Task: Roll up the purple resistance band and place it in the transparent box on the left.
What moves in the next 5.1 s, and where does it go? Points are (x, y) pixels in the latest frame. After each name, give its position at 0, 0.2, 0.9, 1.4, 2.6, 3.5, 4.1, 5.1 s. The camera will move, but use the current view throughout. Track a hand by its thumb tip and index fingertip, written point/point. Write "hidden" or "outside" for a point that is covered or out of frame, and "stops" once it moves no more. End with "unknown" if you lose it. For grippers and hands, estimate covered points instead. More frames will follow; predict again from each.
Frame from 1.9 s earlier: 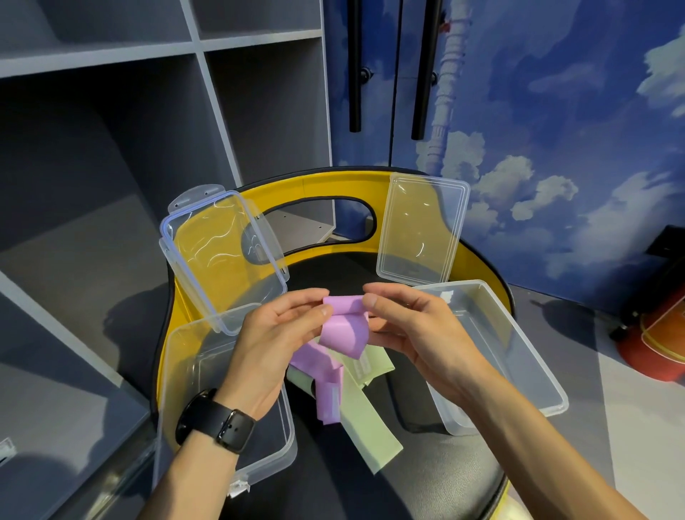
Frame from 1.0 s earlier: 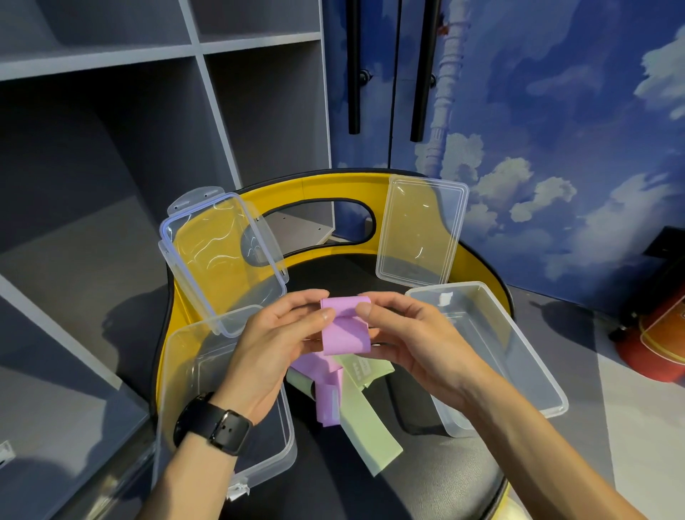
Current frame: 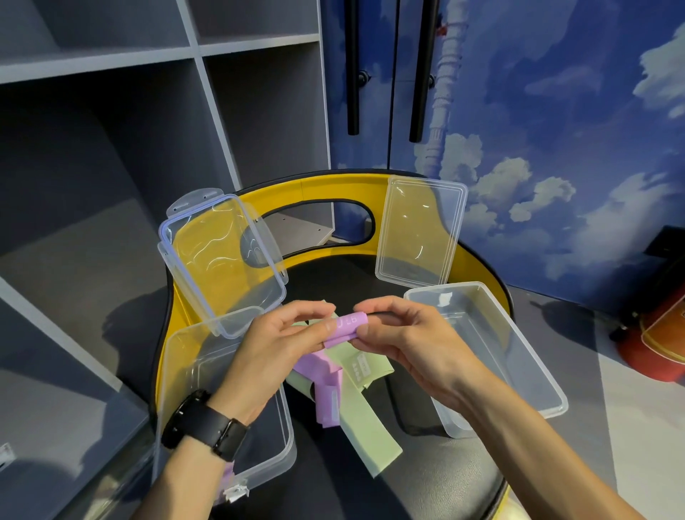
purple resistance band: (345, 327) (330, 341) (228, 388) (215, 447) (209, 457) stops
purple resistance band: (324, 382) (324, 382) (324, 382) (324, 382) (324, 382) (340, 376) (333, 281) (361, 255)
left hand: (333, 325)/(338, 309) (323, 340)/(329, 327) (235, 391)/(239, 383) (199, 436)/(216, 434) (260, 363)/(235, 389) (344, 369)/(346, 363) (334, 224)/(337, 207) (336, 93)/(350, 95)
right hand: (357, 332)/(354, 314) (339, 351)/(334, 330) (286, 386)/(270, 357) (322, 378)/(318, 362) (340, 375)/(340, 362) (354, 394)/(346, 360) (352, 224)/(348, 197) (363, 101)/(351, 104)

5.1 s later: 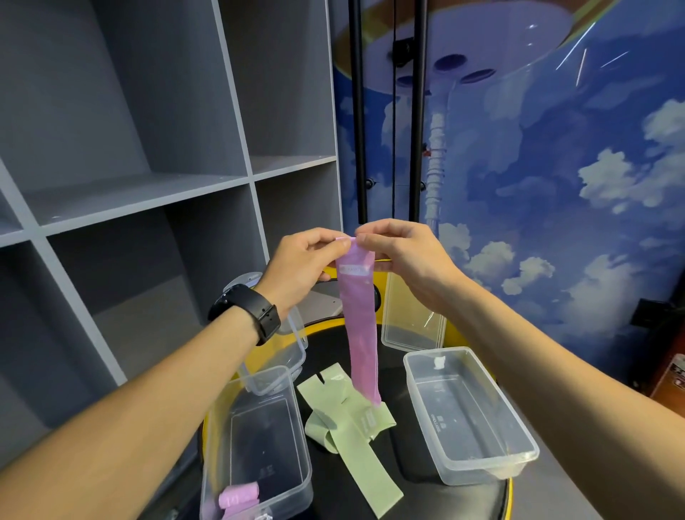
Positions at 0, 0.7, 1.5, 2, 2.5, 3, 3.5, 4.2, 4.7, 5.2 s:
purple resistance band: (361, 322) (353, 326) (346, 313) (352, 310) (342, 302) (348, 309) (359, 344) (357, 346) (362, 413) (358, 419)
left hand: (345, 234)/(353, 232) (342, 239)/(346, 236) (341, 234)/(344, 228) (336, 216)/(344, 216) (326, 200)/(335, 198) (336, 220)/(344, 219) (350, 257)/(357, 252) (340, 270)/(346, 265) (342, 356)/(346, 350) (346, 374)/(350, 368)
right hand: (360, 236)/(354, 236) (351, 252)/(359, 236) (359, 238)/(349, 240) (344, 283)/(343, 280) (346, 371)/(341, 363) (356, 341)/(353, 314) (375, 252)/(370, 247) (373, 267)/(368, 266) (369, 351)/(367, 351) (370, 371)/(366, 369)

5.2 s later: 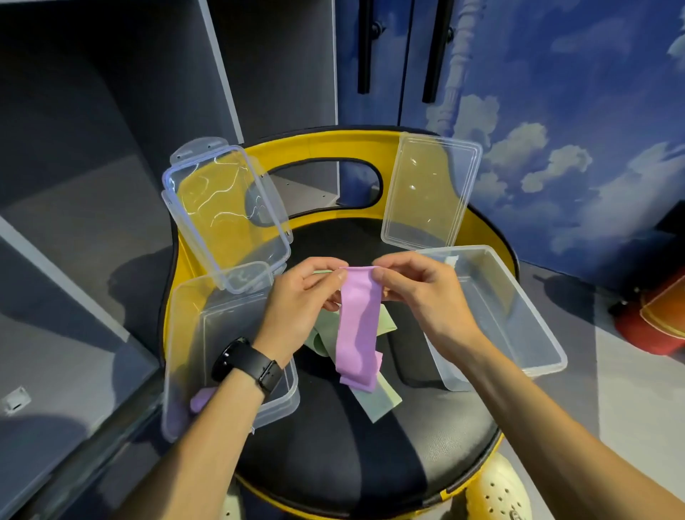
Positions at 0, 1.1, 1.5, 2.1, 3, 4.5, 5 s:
purple resistance band: (358, 327) (354, 331) (363, 327) (365, 323) (367, 322) (359, 322) (361, 312)
left hand: (342, 272)/(348, 265) (343, 285)/(351, 275) (347, 279)/(355, 262) (355, 277)/(355, 241) (345, 271)/(347, 252) (344, 271)/(348, 255) (341, 269)/(346, 244)
right hand: (376, 270)/(371, 267) (367, 281)/(365, 272) (369, 275)/(367, 271) (371, 270)/(368, 263) (373, 273)/(370, 263) (374, 276)/(370, 263) (382, 269)/(373, 260)

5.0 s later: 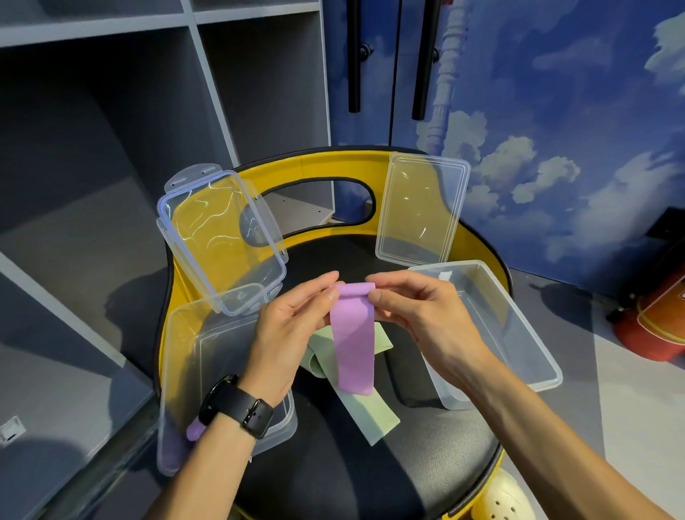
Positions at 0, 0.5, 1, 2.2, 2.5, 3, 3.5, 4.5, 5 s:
purple resistance band: (354, 337) (346, 338) (354, 338) (338, 335) (350, 328) (345, 324) (340, 328) (357, 329) (351, 331)
left hand: (333, 293)/(338, 269) (334, 305)/(338, 287) (333, 304)/(335, 287) (333, 306)/(339, 287) (337, 303)/(339, 282) (329, 313)/(337, 291) (330, 309)/(333, 289) (331, 307)/(335, 289) (334, 321)/(340, 300)
right hand: (374, 293)/(365, 283) (373, 295)/(365, 288) (371, 300)/(366, 287) (363, 301)/(356, 296) (362, 305)/(358, 294) (365, 303)/(360, 296) (363, 312)/(362, 293) (365, 311)/(363, 299) (361, 320)/(355, 309)

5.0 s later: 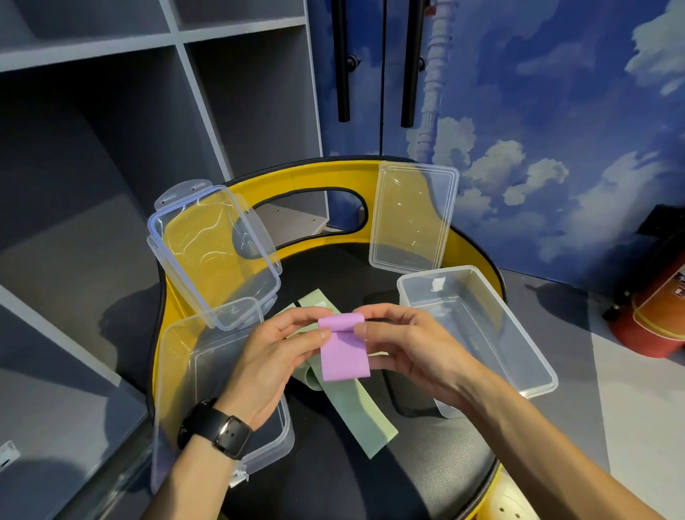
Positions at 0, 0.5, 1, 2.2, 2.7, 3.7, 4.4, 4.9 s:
purple resistance band: (344, 344) (347, 338) (347, 333) (326, 343) (193, 405) (211, 429) stops
left hand: (327, 334)/(332, 313) (327, 334)/(333, 315) (327, 327)/(334, 317) (337, 344)/(330, 340) (210, 398)/(197, 402) (211, 423)/(217, 414) (209, 417)/(218, 406) (256, 343)/(238, 367)
right hand: (354, 333)/(347, 321) (358, 339)/(356, 317) (359, 336)/(359, 317) (351, 346)/(351, 327) (338, 355)/(339, 345) (296, 372)/(301, 363) (278, 388)/(282, 382) (320, 364)/(323, 360)

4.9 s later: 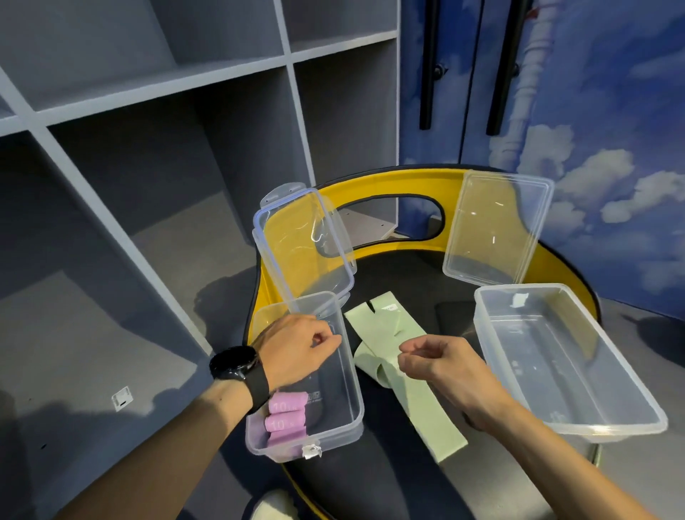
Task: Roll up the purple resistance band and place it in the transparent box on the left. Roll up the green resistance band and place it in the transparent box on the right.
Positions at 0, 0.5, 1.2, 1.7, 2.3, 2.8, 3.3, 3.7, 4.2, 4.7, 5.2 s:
green resistance band: (404, 380) (404, 380) (398, 382) (404, 377) (424, 272) (424, 195) (425, 197) (432, 216) (440, 241) (433, 258) (430, 274)
left hand: (339, 332)/(323, 351) (411, 326)/(397, 337) (361, 307)/(360, 302) (375, 279)/(382, 285) (438, 149)/(449, 156) outside outside (444, 41)/(461, 51) (433, 106)/(443, 85) (415, 136)/(427, 120) (413, 161)/(424, 142)
right hand: (398, 361)/(400, 357) (442, 345)/(441, 342) (392, 319)/(387, 314) (388, 298)/(390, 283) (434, 185)/(423, 188) (430, 278)/(424, 276) (429, 286)/(427, 283) (457, 155)/(445, 115) (465, 95)/(455, 97) (465, 129)/(452, 128) (461, 154)/(452, 154)

